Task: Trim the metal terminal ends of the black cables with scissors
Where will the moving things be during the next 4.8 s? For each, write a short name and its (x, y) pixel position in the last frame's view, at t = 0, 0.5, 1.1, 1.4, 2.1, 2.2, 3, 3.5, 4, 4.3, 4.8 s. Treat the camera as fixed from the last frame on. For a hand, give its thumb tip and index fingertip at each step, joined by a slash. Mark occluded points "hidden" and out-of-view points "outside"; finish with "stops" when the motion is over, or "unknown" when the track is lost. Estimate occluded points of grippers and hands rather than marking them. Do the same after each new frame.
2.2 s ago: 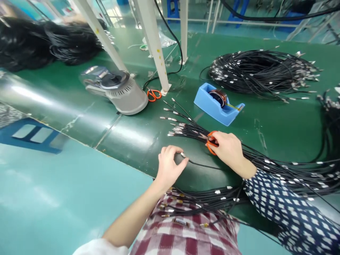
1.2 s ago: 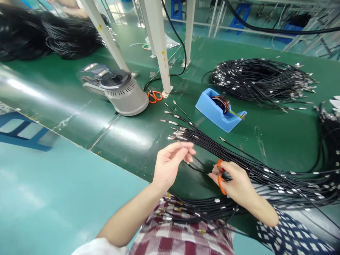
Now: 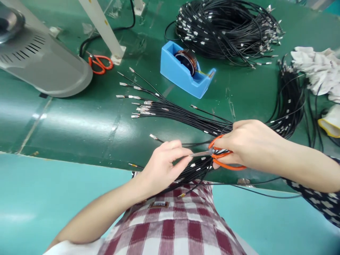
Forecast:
orange-handled scissors: (214, 152) (212, 157) (206, 130) (205, 130) (214, 150) (214, 150) (215, 157) (216, 158) (215, 157) stops
black cable with metal terminal: (183, 157) (184, 160) (180, 146) (185, 143) (183, 149) (183, 149) (183, 154) stops
left hand: (190, 155)/(195, 157) (189, 160)/(195, 160) (186, 147)/(189, 146) (184, 145)/(192, 142) (188, 151)/(192, 152) (189, 151)/(192, 153) (191, 155)/(194, 157) (191, 156)/(195, 158) stops
right hand: (213, 153)/(231, 153) (210, 163)/(229, 160) (189, 147)/(196, 141) (192, 138)/(197, 141) (213, 150)/(222, 149) (213, 149)/(225, 150) (213, 158)/(230, 160) (213, 158)/(231, 160) (218, 152)/(229, 158) (215, 154)/(228, 160) (214, 156)/(228, 162)

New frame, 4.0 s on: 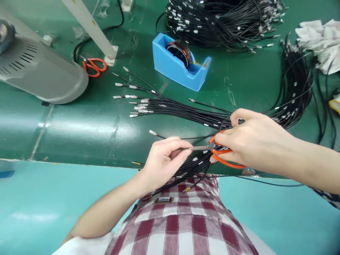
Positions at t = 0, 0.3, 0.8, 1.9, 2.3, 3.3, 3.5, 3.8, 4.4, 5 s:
orange-handled scissors: (216, 149) (214, 149) (214, 150) (212, 132) (202, 132) (187, 133) (211, 134) (226, 140) (222, 149) (221, 153)
black cable with metal terminal: (184, 149) (183, 148) (183, 150) (178, 148) hidden hidden (162, 132) stops
black cable with metal terminal: (184, 139) (184, 139) (184, 139) (184, 139) (176, 146) (171, 131) (185, 130) (188, 137) (189, 149) (188, 152)
left hand: (190, 149)/(193, 152) (188, 149)/(193, 152) (188, 150)/(192, 152) (155, 136)/(153, 120) (148, 139)/(146, 147) (167, 118)/(170, 117) (177, 123)/(185, 121) (192, 139)/(194, 140) (194, 150)/(200, 152) (195, 151)/(199, 155)
right hand: (219, 144)/(231, 149) (216, 146)/(230, 151) (215, 148)/(230, 153) (199, 133)/(205, 144) (190, 136)/(200, 145) (165, 141)/(177, 138) (191, 140)/(198, 139) (216, 146)/(236, 143) (220, 150)/(235, 153) (217, 157)/(237, 156)

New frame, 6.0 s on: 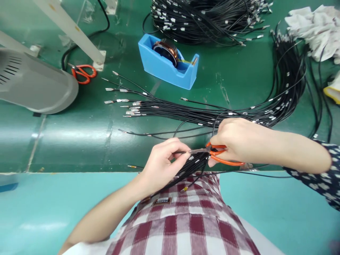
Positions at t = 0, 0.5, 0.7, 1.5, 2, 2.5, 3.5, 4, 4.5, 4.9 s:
orange-handled scissors: (212, 152) (215, 132) (208, 135) (218, 153) (217, 156) (216, 156) (214, 156) (214, 158) stops
black cable with metal terminal: (182, 152) (184, 151) (190, 149) (186, 156) (186, 158) (187, 158) (186, 161) stops
left hand: (188, 153)/(191, 156) (188, 151)/(190, 154) (189, 151)/(194, 152) (192, 155)/(194, 158) (191, 156)/(194, 159) (192, 156)/(195, 159) (191, 159)/(194, 161) (189, 160)/(192, 161) stops
right hand: (210, 155)/(226, 155) (201, 145)/(214, 147) (194, 151)/(204, 148) (215, 160)/(227, 155) (213, 162)/(232, 160) (215, 162)/(231, 159) (212, 159)/(234, 159) (211, 169)/(226, 156) (213, 159)/(239, 161) (213, 156)/(228, 159)

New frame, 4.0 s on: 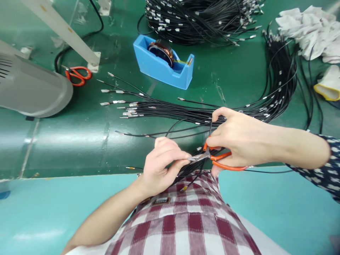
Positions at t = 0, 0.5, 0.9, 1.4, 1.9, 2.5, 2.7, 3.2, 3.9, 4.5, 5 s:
orange-handled scissors: (211, 156) (212, 156) (210, 156) (216, 135) (198, 133) (196, 134) (192, 128) (213, 130) (221, 147) (215, 151) (213, 153)
black cable with metal terminal: (184, 159) (184, 159) (183, 160) (173, 138) (174, 143) (168, 148) (168, 148) (168, 148) hidden hidden hidden
black cable with metal terminal: hidden hidden hidden hidden hidden (154, 120) (147, 120) (174, 120) (184, 153) (182, 154) (180, 156)
left hand: (187, 158)/(190, 159) (187, 157)/(191, 160) (186, 158)/(189, 160) (135, 138)/(136, 140) (151, 153)/(157, 147) (122, 126)/(124, 128) (116, 125)/(112, 126) (153, 119)/(163, 114) (190, 153)/(192, 156) (189, 155)/(192, 157) (188, 156)/(191, 159)
right hand: (209, 166)/(223, 153) (210, 156)/(235, 157) (210, 153)/(225, 156) (201, 142)/(215, 141) (184, 140)/(201, 138) (184, 141)/(199, 138) (178, 137)/(197, 135) (196, 136)/(214, 138) (216, 156)/(223, 145) (213, 153)/(225, 151) (209, 158)/(230, 156)

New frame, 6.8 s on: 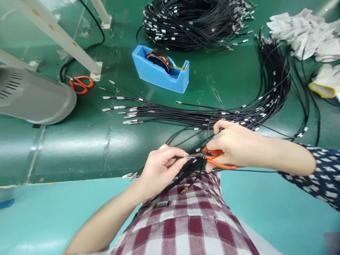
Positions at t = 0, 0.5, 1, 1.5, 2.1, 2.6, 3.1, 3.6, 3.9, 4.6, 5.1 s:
orange-handled scissors: (209, 156) (211, 157) (210, 155) (212, 141) (201, 131) (199, 130) (198, 131) (204, 145) (203, 147) stops
black cable with metal terminal: (179, 157) (180, 157) (179, 158) (179, 156) (184, 149) (180, 147) (184, 145) (175, 146) (174, 146) stops
left hand: (186, 158)/(187, 160) (186, 157)/(188, 159) (186, 157)/(188, 159) (183, 156)/(186, 158) (180, 152)/(187, 149) (178, 148)/(184, 145) (178, 146)/(184, 145) (177, 146)/(181, 148) stops
right hand: (204, 163)/(225, 158) (206, 158)/(228, 160) (205, 162)/(225, 158) (199, 152)/(213, 155) (185, 148)/(193, 144) (184, 146)/(191, 144) (186, 142)/(193, 144) (198, 150)/(210, 146) (197, 150)/(212, 150) stops

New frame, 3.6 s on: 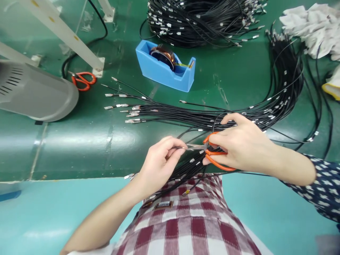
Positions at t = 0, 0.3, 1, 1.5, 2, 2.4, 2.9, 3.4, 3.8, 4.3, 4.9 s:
orange-handled scissors: (209, 149) (208, 151) (206, 152) (208, 153) (207, 152) (213, 154) (208, 143) (211, 155) (210, 157) stops
black cable with metal terminal: (178, 148) (177, 148) (175, 149) (176, 150) (175, 150) (177, 151) (181, 156) (181, 158) (180, 161) (183, 164) (182, 165)
left hand: (181, 148)/(185, 151) (181, 149)/(184, 152) (179, 149)/(183, 151) (180, 150)/(184, 151) (180, 150)/(184, 151) (182, 151)/(185, 151) (183, 157)/(188, 155) (185, 159)/(189, 159) (185, 160)/(187, 162) (185, 162)/(190, 164) (184, 162)/(191, 163)
right hand: (203, 154)/(216, 150) (202, 153)/(217, 154) (201, 155)/(219, 156) (202, 155)/(218, 155) (201, 157)/(219, 154) (198, 157)/(215, 158) (192, 161)/(202, 155) (206, 165)/(220, 155) (207, 164)/(222, 161) (209, 163)/(223, 164) (210, 158)/(223, 160)

